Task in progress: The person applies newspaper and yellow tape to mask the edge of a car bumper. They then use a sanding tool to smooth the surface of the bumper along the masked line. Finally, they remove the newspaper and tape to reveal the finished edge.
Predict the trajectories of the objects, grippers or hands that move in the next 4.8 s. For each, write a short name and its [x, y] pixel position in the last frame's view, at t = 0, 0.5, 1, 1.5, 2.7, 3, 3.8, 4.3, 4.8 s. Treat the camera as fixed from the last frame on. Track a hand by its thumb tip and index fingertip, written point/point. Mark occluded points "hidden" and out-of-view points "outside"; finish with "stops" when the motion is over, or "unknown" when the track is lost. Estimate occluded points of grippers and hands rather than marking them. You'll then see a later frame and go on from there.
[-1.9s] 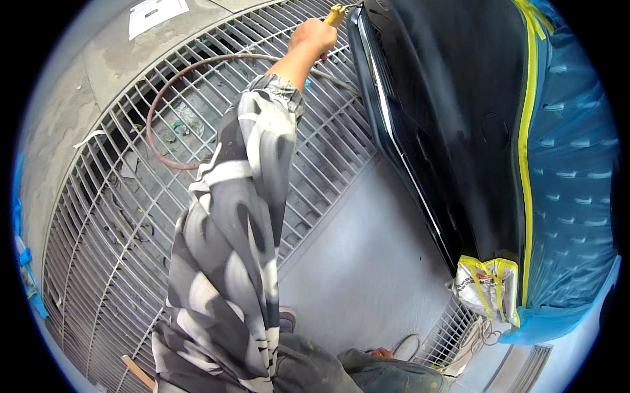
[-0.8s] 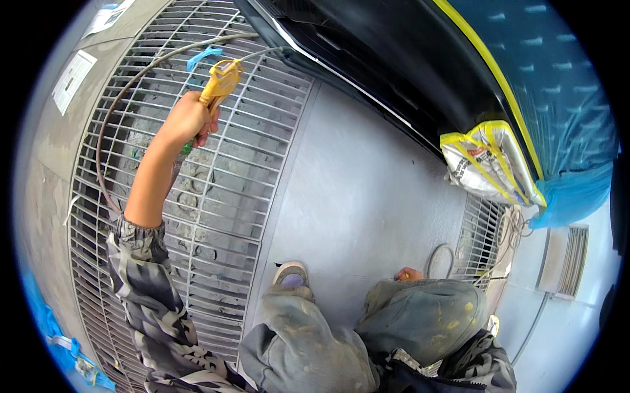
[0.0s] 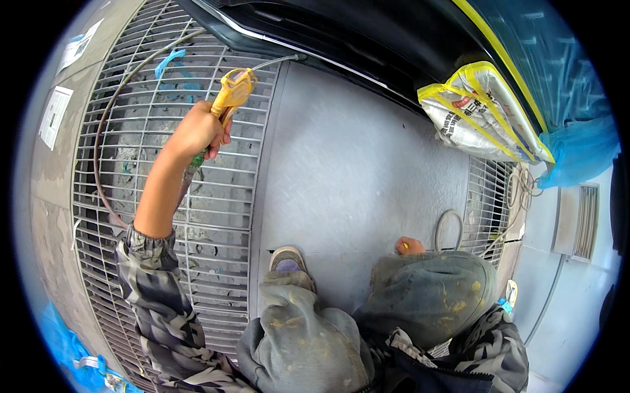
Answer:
yellow air blow gun: [233, 91] [256, 93] [253, 93] [283, 100] [384, 123] [368, 130] [290, 125] [352, 121] [350, 120]
left hand: [217, 138]/[223, 130] [238, 138]/[244, 129] [235, 140]/[245, 130] [261, 143]/[270, 136] [365, 150]/[363, 156] [349, 156]/[348, 162] [280, 163]/[283, 160] [336, 155]/[338, 154] [339, 150]/[339, 156]

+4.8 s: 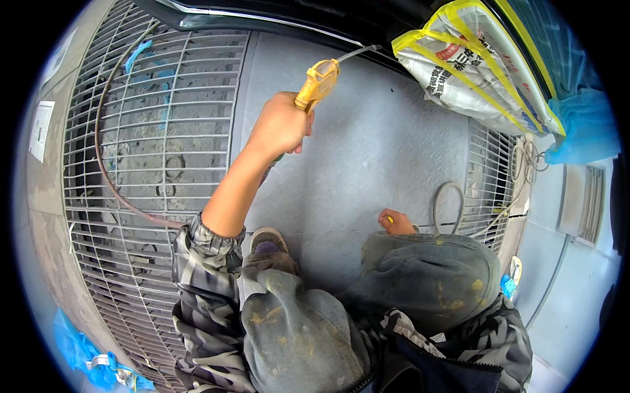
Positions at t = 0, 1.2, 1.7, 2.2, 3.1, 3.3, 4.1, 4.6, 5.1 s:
yellow air blow gun: [317, 84] [183, 99] [240, 87] [331, 88] [189, 84] [181, 91] [181, 92] [237, 90] [213, 72]
yellow masking tape roll: [390, 219] [391, 218] [390, 218] [391, 217] [396, 215] [397, 212] [403, 213] [405, 211] [408, 209]
left hand: [307, 119]/[307, 126] [200, 149]/[204, 134] [243, 130]/[244, 128] [318, 124]/[319, 131] [208, 127]/[208, 120] [194, 137]/[198, 125] [183, 138]/[186, 127] [236, 129]/[238, 131] [212, 108]/[218, 116]
right hand: [380, 219]/[381, 219] [380, 217]/[380, 217] [380, 217]/[381, 217] [380, 216]/[382, 216] [387, 215]/[387, 216] [388, 213]/[389, 213] [393, 213]/[394, 213] stops

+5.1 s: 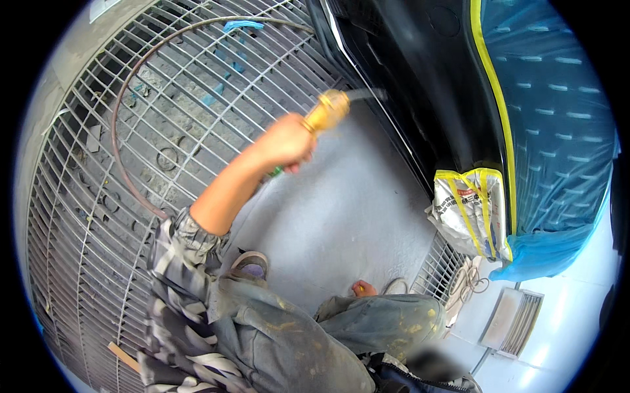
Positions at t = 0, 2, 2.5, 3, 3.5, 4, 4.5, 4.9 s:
yellow air blow gun: [327, 111] outside outside [267, 71] [356, 181] [351, 240] [351, 230] [351, 230]
left hand: [305, 134]/[304, 143] [268, 2]/[272, 9] outside [238, 110]/[245, 104] [333, 199]/[332, 202] [323, 255]/[334, 239] outside/[220, 358] outside

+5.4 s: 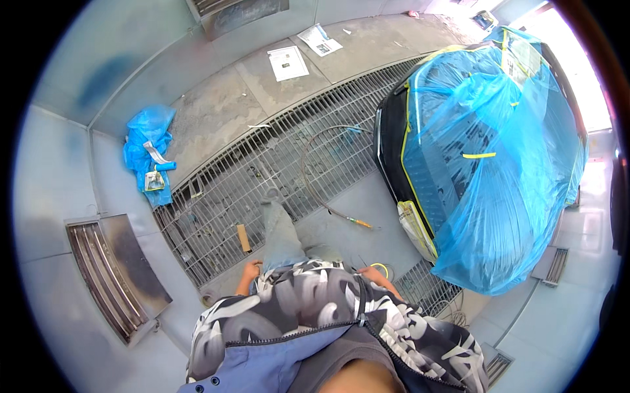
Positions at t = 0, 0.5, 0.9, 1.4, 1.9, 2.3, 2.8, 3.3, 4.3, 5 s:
yellow masking tape roll: [379, 271] [348, 200] [338, 149] [335, 98] [296, 88] [290, 81] [296, 60] [293, 2] outside hidden
newspaper sheet with landscape photo: [287, 64] [287, 64] [287, 64] [287, 64] [282, 77] [284, 73] [292, 49] [270, 37] outside hidden
left hand: [257, 269]/[262, 264] [215, 208]/[221, 207] [225, 123]/[228, 127] [257, 88]/[252, 92] [263, 65]/[259, 58] [265, 64]/[264, 63] [272, 56]/[275, 53] [278, 19]/[284, 25] outside unknown
right hand: [358, 278]/[356, 276] [331, 203]/[331, 208] [317, 143]/[317, 150] [318, 94]/[326, 94] [278, 88]/[285, 95] [277, 81]/[280, 81] [288, 52]/[295, 58] [288, 2]/outside outside unknown

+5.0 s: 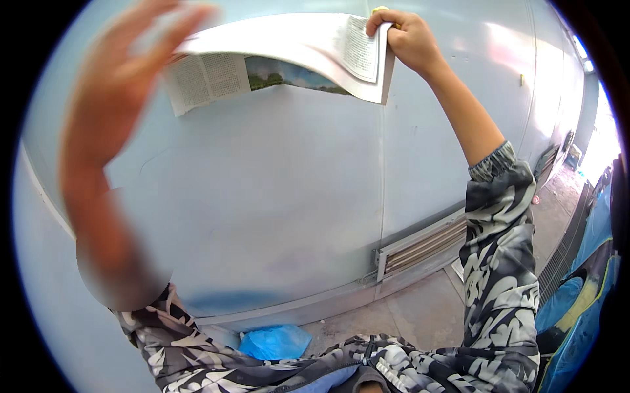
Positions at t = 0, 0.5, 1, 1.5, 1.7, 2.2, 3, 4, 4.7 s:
yellow masking tape roll: [381, 14] [357, 7] [468, 86] [374, 74] [374, 85] [375, 87] [373, 80] [358, 96] outside
newspaper sheet with landscape photo: [290, 54] [262, 78] [254, 92] [250, 70] [250, 72] [242, 84] [243, 76] [235, 84] [268, 58]
left hand: [184, 28]/outside [266, 106]/[309, 57] [260, 87]/[297, 45] [289, 62]/[314, 15] [282, 69]/[304, 20] [281, 74]/[294, 22] [262, 49]/[229, 7] [256, 48]/[247, 13] [248, 42]/[189, 31]
right hand: [389, 32]/[374, 35] [344, 9]/outside [412, 62]/[393, 49] [326, 81]/[303, 70] [320, 86]/[304, 78] [323, 91]/[299, 66] [325, 84]/[300, 50] [310, 95]/[280, 83] outside

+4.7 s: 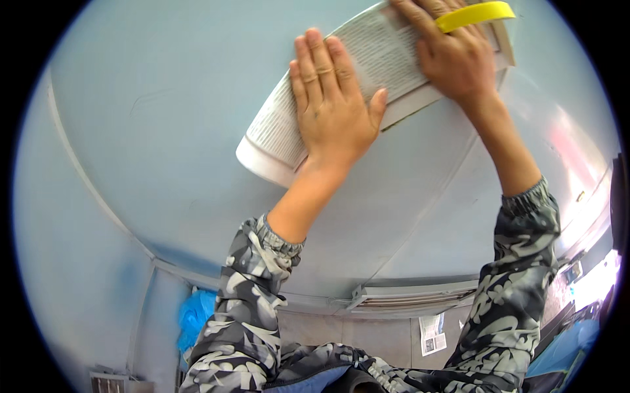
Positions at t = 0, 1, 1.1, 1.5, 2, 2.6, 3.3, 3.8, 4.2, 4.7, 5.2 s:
yellow masking tape roll: [474, 17] [484, 69] [488, 78] [501, 91] [462, 191] [469, 215] [475, 233] [469, 233] [469, 241] [458, 220] [454, 222]
newspaper sheet with landscape photo: [374, 79] [389, 99] [392, 102] [397, 110] [411, 186] [421, 204] [428, 211] [420, 208] [419, 222] [420, 225] [418, 240]
left hand: [385, 89]/[329, 41] [379, 110]/[362, 68] [385, 103]/[375, 66] [420, 52]/[402, 43] [384, 158]/[382, 164] [402, 172]/[402, 187] [428, 184]/[430, 185] [421, 180]/[423, 184] [418, 197]/[419, 195] [424, 206]/[425, 206] [423, 217]/[427, 213]
right hand: [432, 30]/outside [448, 80]/[449, 39] [447, 81]/[450, 44] [456, 76]/[466, 58] [442, 189]/[438, 192] [449, 211]/[447, 209] [452, 230]/[452, 230] [446, 229]/[447, 230] [444, 242]/[446, 240] [435, 219]/[434, 219] [430, 222]/[430, 219]

